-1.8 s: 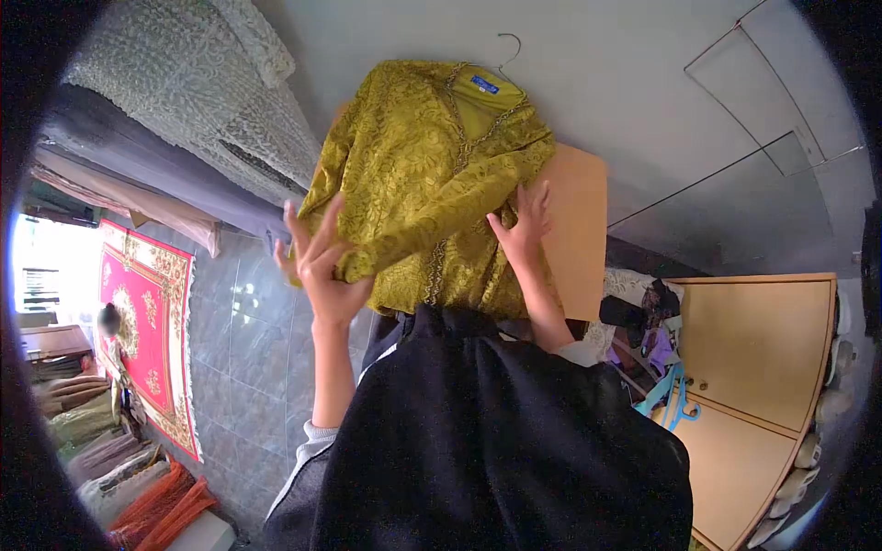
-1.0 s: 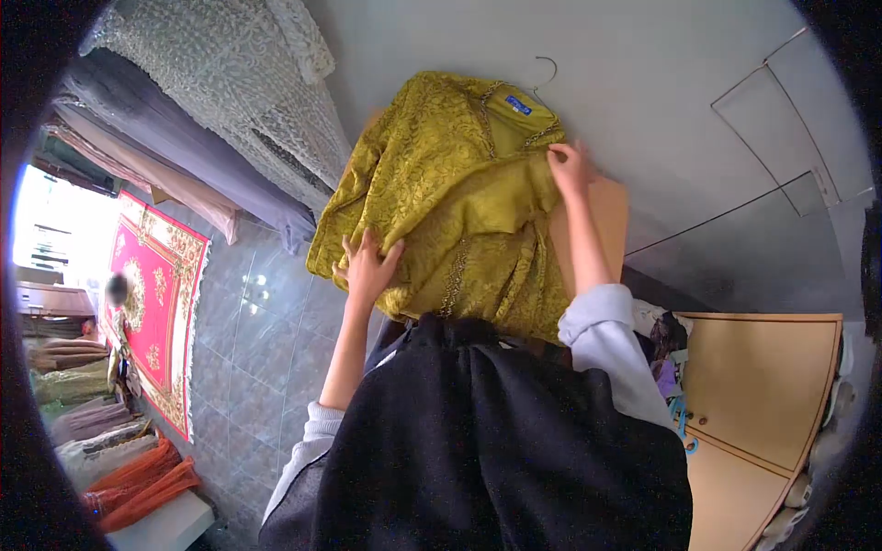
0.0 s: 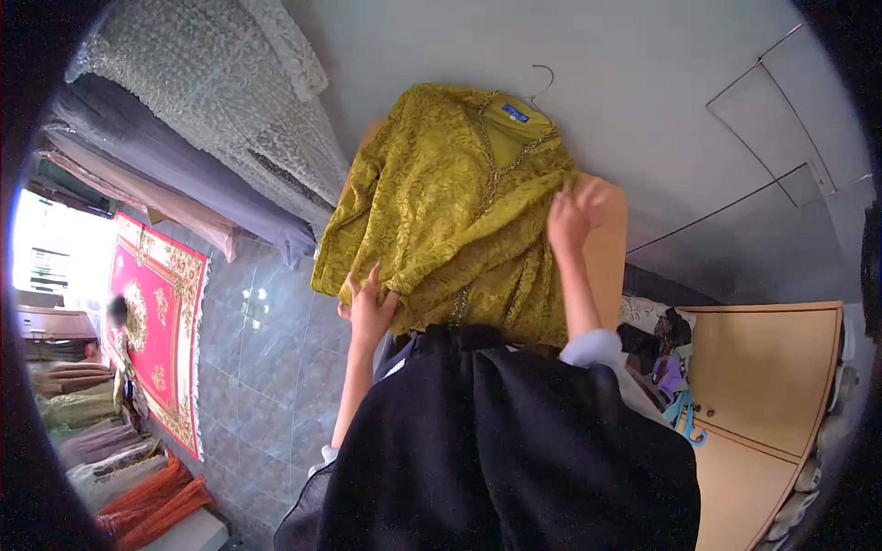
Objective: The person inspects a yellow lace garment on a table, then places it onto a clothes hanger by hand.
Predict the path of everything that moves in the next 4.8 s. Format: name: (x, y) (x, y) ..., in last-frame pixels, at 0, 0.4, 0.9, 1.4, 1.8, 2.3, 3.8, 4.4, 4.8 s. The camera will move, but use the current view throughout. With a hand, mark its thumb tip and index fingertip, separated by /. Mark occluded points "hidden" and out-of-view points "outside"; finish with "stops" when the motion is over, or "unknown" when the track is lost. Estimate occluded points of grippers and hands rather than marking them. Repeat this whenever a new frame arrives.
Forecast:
yellow lace blouse on a wire hanger: (462, 216) (463, 218) (457, 228) (454, 230) (456, 227) (444, 230) (461, 236) (456, 224) (465, 213)
left hand: (396, 295)/(375, 265) (402, 289)/(383, 261) (438, 292)/(424, 288) (331, 279)/(311, 270) (322, 283)/(314, 279) (312, 262)/(306, 260) (389, 345)/(393, 338) (393, 347)/(388, 323) (394, 327)/(367, 306)
right hand: (552, 199)/(560, 182) (563, 209)/(573, 188) (529, 239)/(530, 200) (639, 263)/(641, 248) (591, 248)/(579, 225) (345, 190)/(329, 183) (424, 192)/(411, 174) (404, 175)/(381, 159) (395, 215)/(388, 221)

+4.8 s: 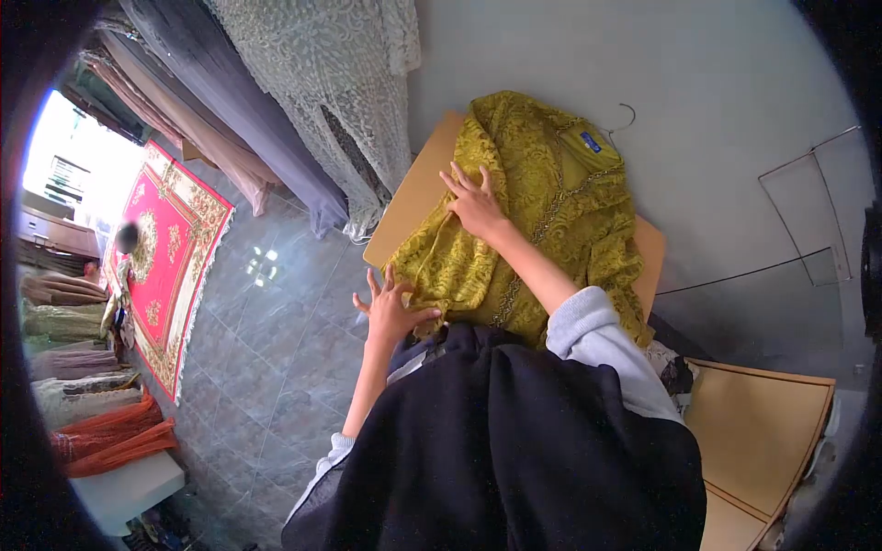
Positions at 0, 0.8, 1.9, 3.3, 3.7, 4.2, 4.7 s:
yellow lace blouse on a wire hanger: (531, 223) (530, 233) (544, 229) (545, 231) (543, 231) (547, 236) (523, 232)
left hand: (438, 317)/(412, 291) (467, 274)/(448, 246) (498, 204)/(506, 193) (517, 219)/(526, 214) (490, 199)/(495, 187) (521, 199)/(529, 194) (359, 156)/(355, 142)
right hand: (462, 208)/(453, 212) (577, 209)/(572, 193) (643, 298)/(656, 302) (573, 237)/(578, 218) (631, 281)/(643, 277) (600, 286)/(604, 293) (545, 312)/(546, 304)

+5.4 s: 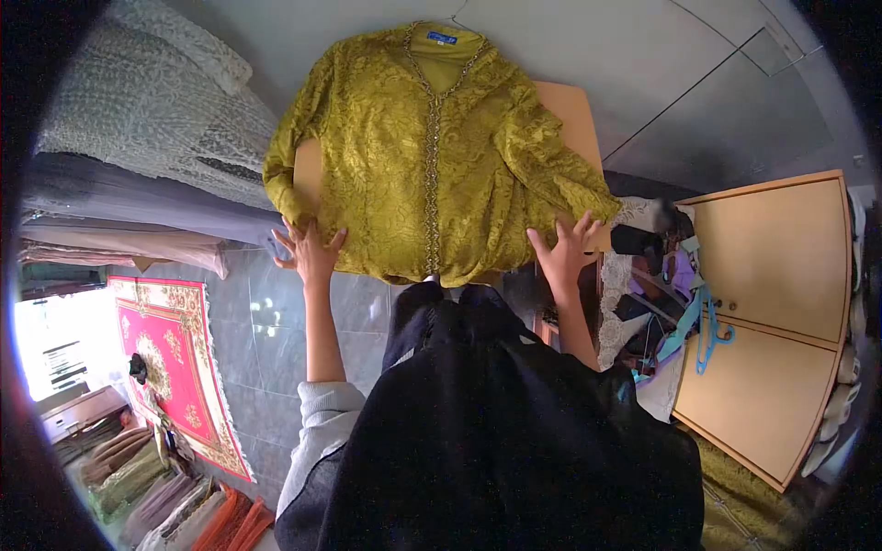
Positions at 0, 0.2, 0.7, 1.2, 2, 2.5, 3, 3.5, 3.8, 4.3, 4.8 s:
yellow lace blouse on a wire hanger: (433, 158) (432, 158) (442, 155) (444, 152) (435, 166) (436, 172) (434, 183) (438, 199) (440, 190) (436, 190) (437, 209)
left hand: (340, 230)/(314, 220) (343, 231)/(327, 227) (304, 171)/(288, 183) (313, 163)/(289, 154) (318, 238)/(310, 240) (343, 252)/(318, 239) (310, 244)/(308, 232) (322, 236)/(323, 237) (353, 254)/(331, 228) (357, 259)/(339, 228) (318, 225)/(295, 190)
right hand: (530, 234)/(559, 218) (499, 241)/(525, 223) (563, 191)/(566, 191) (557, 178)/(560, 190) (522, 251)/(536, 236) (504, 269)/(531, 250) (515, 257)/(519, 267) (550, 235)/(544, 238) (526, 249)/(532, 258) (508, 266)/(520, 251) (544, 246)/(564, 217)

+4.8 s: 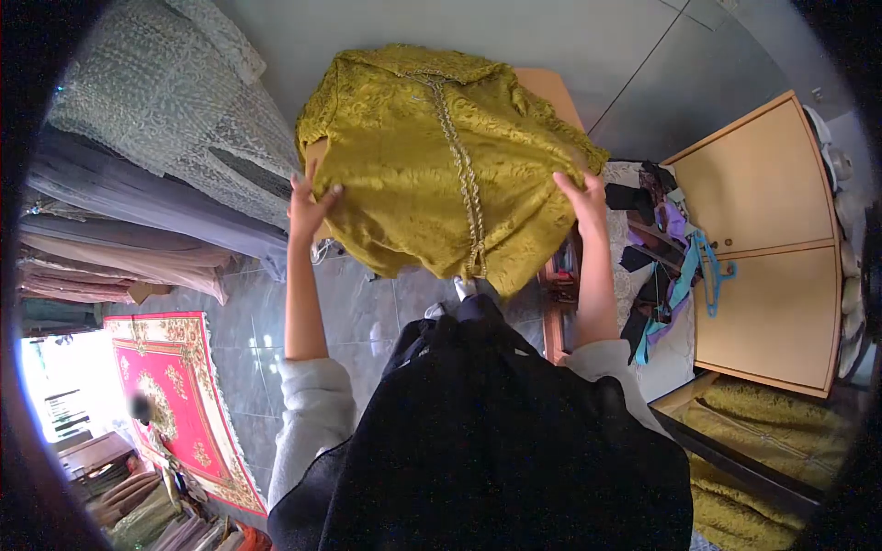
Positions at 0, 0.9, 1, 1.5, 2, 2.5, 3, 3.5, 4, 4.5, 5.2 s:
yellow lace blouse on a wire hanger: (455, 154) (443, 126) (444, 120) (436, 126) (425, 128) (438, 117) (450, 126) (456, 125) (457, 132) (469, 131) (459, 135)
left hand: (339, 189)/(316, 160) (348, 101)/(330, 107) (346, 123)/(322, 128) (356, 136)/(339, 142) (342, 129)/(323, 134) (368, 141)/(336, 127) (444, 185)/(432, 171) (443, 184)/(433, 172) (494, 187)/(502, 167) (462, 135)/(474, 129) (452, 142)/(447, 138)
right hand: (553, 171)/(564, 150) (500, 59)/(518, 52) (494, 52)/(508, 43) (402, 203)/(394, 203) (375, 219)/(361, 214) (400, 181)/(385, 165) (524, 119)/(529, 99) (509, 163)/(503, 141) (562, 175)/(566, 175) (554, 153)/(556, 157) (552, 134)/(557, 137)

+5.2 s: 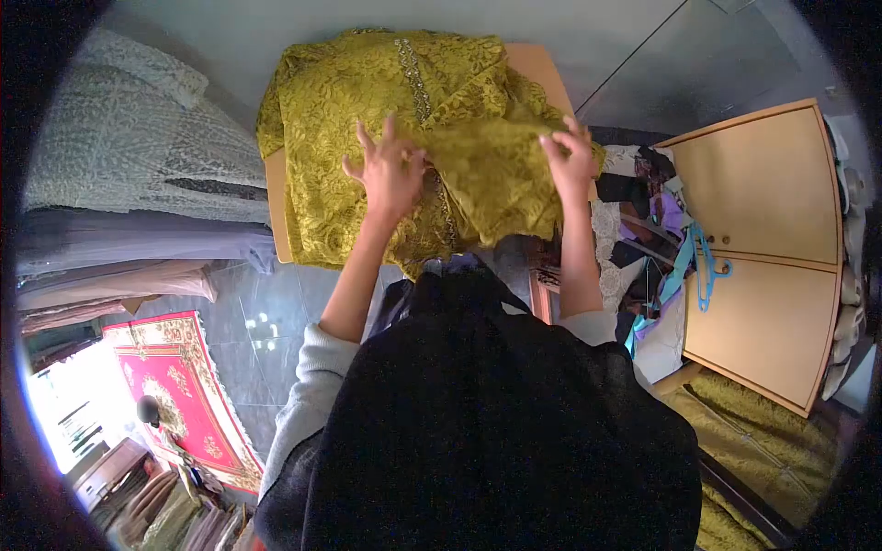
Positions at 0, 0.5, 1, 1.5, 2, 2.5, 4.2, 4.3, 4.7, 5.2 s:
yellow lace blouse on a wire hanger: (427, 145) (420, 133) (419, 136) (422, 132) (424, 138) (425, 143) (401, 155) (403, 153) (404, 151) (411, 155)
left hand: (419, 156)/(413, 151) (466, 190)/(466, 164) (460, 189)/(455, 179) (484, 192)/(481, 142) (433, 206)/(453, 194) (379, 224)/(362, 195) (321, 180)/(303, 186) (319, 179)/(300, 184) (325, 178)/(306, 183) (330, 189)/(308, 184)
right hand: (537, 137)/(543, 139) (497, 142)/(500, 119) (544, 167)/(547, 149) (504, 190)/(507, 186) (550, 175)/(562, 155) (543, 172)/(551, 153) (370, 247)/(355, 229) (393, 302)/(375, 300) (387, 303)/(373, 300) (437, 235)/(414, 218)

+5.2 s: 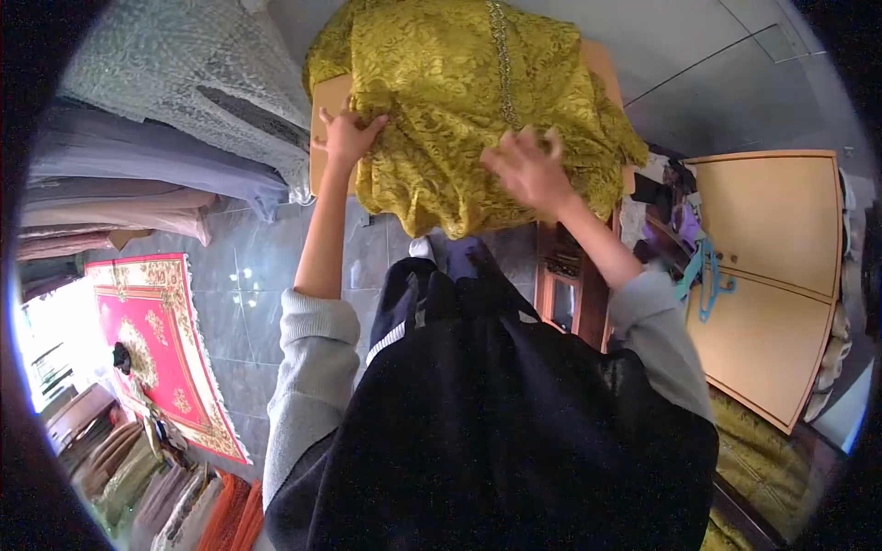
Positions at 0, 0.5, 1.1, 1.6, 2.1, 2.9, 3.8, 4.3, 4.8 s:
yellow lace blouse on a wire hanger: (480, 110) (490, 95) (511, 63) (495, 74) (492, 76) (530, 260) (526, 488) (533, 500) (540, 517)
left hand: (389, 125)/(361, 118) (357, 147)/(332, 129) (400, 43)/(406, 36) (420, 52)/(426, 36) outside (427, 97)/(413, 85) (404, 509)/(393, 506) (461, 521)/(448, 520) (479, 533)/(474, 532)
right hand: (500, 191)/(481, 169) (540, 67)/(541, 36) (577, 76)/(586, 82) (526, 44)/(522, 39) outside (652, 161)/(645, 136) (619, 458)/(627, 445) (607, 474)/(615, 466) (610, 487)/(616, 481)

